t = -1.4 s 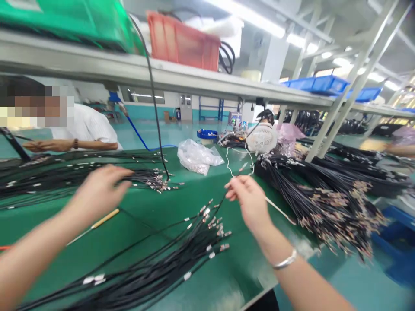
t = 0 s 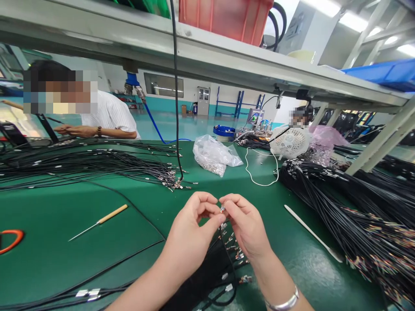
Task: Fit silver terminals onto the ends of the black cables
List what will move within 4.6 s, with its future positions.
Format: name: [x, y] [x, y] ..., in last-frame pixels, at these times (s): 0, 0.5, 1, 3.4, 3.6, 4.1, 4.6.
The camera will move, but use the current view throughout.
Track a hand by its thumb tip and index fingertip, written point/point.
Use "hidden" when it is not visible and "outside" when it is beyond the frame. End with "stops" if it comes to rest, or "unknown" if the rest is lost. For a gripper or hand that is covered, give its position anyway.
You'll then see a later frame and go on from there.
black cable with silver terminal: [226, 249] [227, 247] [228, 245] [63, 193] [58, 162] [115, 186] [138, 183]
left hand: [225, 215]/[217, 206] [220, 213]/[216, 200] [223, 213]/[222, 206] outside outside [82, 190]/[82, 188] [119, 258]/[129, 250]
right hand: [226, 203]/[222, 201] [226, 202]/[221, 203] [226, 200]/[221, 201] [121, 219]/[130, 202] [116, 149]/[117, 150] [164, 174]/[162, 179] [207, 228]/[210, 233]

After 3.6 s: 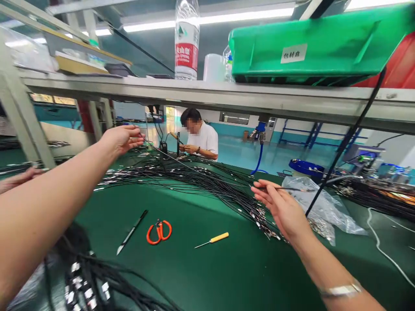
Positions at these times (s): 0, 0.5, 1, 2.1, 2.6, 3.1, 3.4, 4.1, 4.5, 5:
black cable with silver terminal: [211, 177] [220, 201] [237, 205] stops
black cable with silver terminal: hidden hidden [256, 303] outside outside outside outside outside outside outside
left hand: [142, 133]/[143, 134] [209, 199]/[208, 197] [253, 298]/[253, 289] outside outside outside outside outside outside outside
right hand: [270, 185]/[261, 182] [267, 207]/[265, 212] outside outside outside outside outside outside outside outside

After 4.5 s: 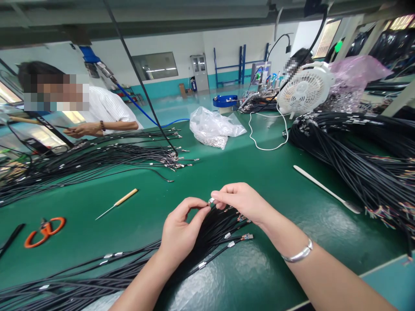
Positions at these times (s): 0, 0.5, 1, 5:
black cable with silver terminal: [202, 209] [202, 207] [202, 209] [197, 219]
left hand: [206, 210]/[207, 208] [208, 209]/[212, 207] [202, 211]/[201, 192] [203, 212]/[202, 201]
right hand: [212, 194]/[216, 204] [212, 193]/[216, 204] [213, 196]/[214, 200] [199, 208]/[214, 224]

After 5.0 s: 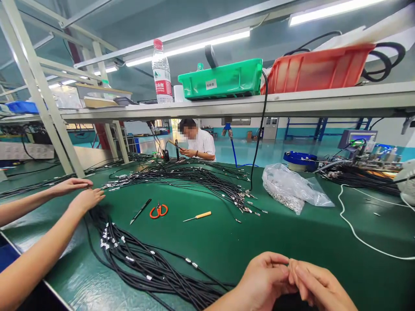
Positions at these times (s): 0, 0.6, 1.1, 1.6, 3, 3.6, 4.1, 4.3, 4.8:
black cable with silver terminal: [285, 276] [281, 276] [281, 279] [288, 286] [284, 262] stops
bundle of black cables with white labels: [165, 276] [165, 276] [165, 276] [165, 276] [245, 302] [246, 303] [244, 301] [245, 302] [247, 305]
left hand: [292, 273]/[287, 258] [292, 272]/[288, 264] [293, 280]/[289, 268] [298, 281]/[295, 271] [299, 269]/[295, 271] [296, 266]/[294, 270] [290, 262]/[292, 269] [293, 263]/[293, 270] [294, 263]/[293, 270]

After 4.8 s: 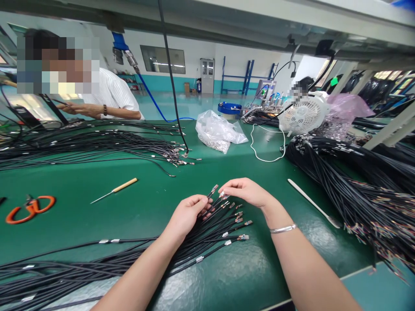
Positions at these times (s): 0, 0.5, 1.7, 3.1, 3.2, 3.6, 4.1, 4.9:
left hand: [212, 198]/[212, 203] [211, 200]/[213, 204] [216, 205]/[212, 200] [216, 204]/[214, 198] [218, 205]/[216, 198] [218, 209]/[215, 198] [216, 203]/[214, 196] [221, 208]/[212, 205]
right hand: [224, 192]/[220, 192] [223, 190]/[216, 186] [225, 204]/[221, 199] [230, 205]/[228, 204] [229, 204]/[229, 204] [226, 197]/[227, 202] [228, 195]/[225, 192] [228, 189]/[226, 185]

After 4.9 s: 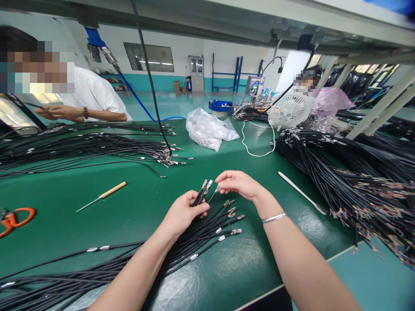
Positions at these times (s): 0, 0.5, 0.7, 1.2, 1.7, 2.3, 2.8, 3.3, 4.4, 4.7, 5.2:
left hand: [212, 206]/[204, 204] [211, 205]/[207, 204] [211, 205]/[208, 202] [212, 205]/[208, 205] [211, 206]/[206, 203] [211, 204]/[207, 203] [217, 212]/[210, 211] [215, 210]/[208, 209] [213, 208]/[205, 205] [212, 207]/[208, 204] [211, 207]/[208, 208]
right hand: [219, 186]/[217, 182] [221, 185]/[219, 183] [227, 194]/[226, 193] [222, 189]/[222, 188] [223, 184]/[221, 182] [235, 200]/[231, 196] [227, 187]/[229, 190] [225, 183]/[223, 180] [224, 184]/[221, 177] [231, 195]/[228, 192] [228, 197]/[227, 197]

